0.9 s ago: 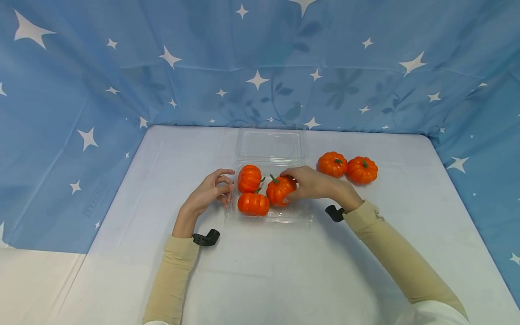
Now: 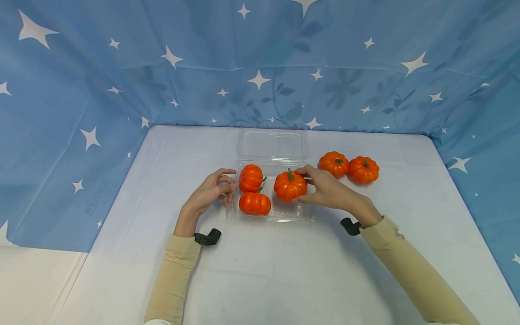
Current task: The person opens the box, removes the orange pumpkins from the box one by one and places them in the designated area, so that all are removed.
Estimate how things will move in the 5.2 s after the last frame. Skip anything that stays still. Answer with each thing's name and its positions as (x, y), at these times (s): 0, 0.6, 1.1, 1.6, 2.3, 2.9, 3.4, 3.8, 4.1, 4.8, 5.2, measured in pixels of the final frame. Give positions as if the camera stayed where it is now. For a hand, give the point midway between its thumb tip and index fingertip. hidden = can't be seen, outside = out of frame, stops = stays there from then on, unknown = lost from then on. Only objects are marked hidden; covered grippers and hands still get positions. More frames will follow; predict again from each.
small orange pumpkin: (290, 186) (305, 183) (321, 183) (333, 185) (335, 187) (333, 185) stops
right hand: (300, 187) (315, 187) (332, 187) (346, 188) (346, 190) (346, 187) (344, 185) (344, 183) (340, 180) (316, 175) (298, 178)

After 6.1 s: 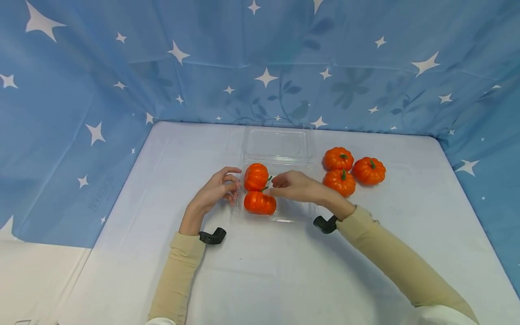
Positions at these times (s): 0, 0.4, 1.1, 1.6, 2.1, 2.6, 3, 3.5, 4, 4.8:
small orange pumpkin: (260, 203) (260, 203) (260, 203) (260, 202) (264, 202) (270, 202) (275, 202) (282, 203) (295, 200) (330, 196)
right hand: (273, 189) (270, 202) (270, 205) (270, 205) (274, 203) (278, 199) (285, 201) (291, 203) (305, 201) (343, 200)

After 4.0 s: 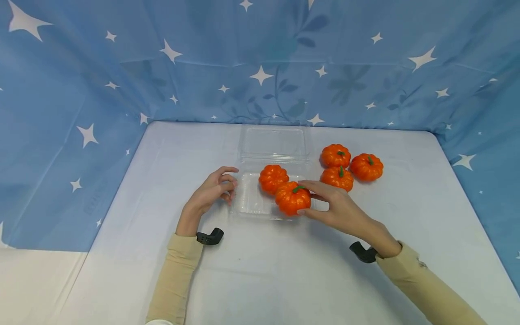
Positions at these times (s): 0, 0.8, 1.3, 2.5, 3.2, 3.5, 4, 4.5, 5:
small orange pumpkin: (292, 199) (328, 194) (350, 195) (373, 193) (369, 192) (367, 191) stops
right hand: (303, 200) (341, 198) (362, 199) (384, 197) (379, 196) (376, 195) (374, 193) (375, 190) (362, 182)

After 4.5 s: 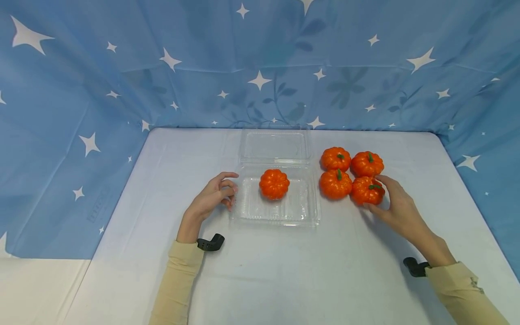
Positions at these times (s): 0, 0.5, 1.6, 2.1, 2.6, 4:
right hand: (377, 193) (363, 185) (315, 169) (295, 168) (280, 170) (277, 181)

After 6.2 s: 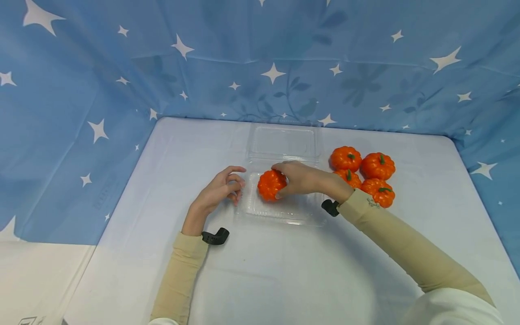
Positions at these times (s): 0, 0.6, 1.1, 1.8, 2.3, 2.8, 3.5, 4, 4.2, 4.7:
small orange pumpkin: (272, 185) (289, 183) (284, 183) (284, 183) (288, 181) (293, 181) (308, 186) (327, 190) (337, 193) (351, 194)
right hand: (277, 183) (287, 185) (285, 186) (283, 182) (289, 182) (295, 181) (310, 188) (330, 192) (338, 194) (355, 195)

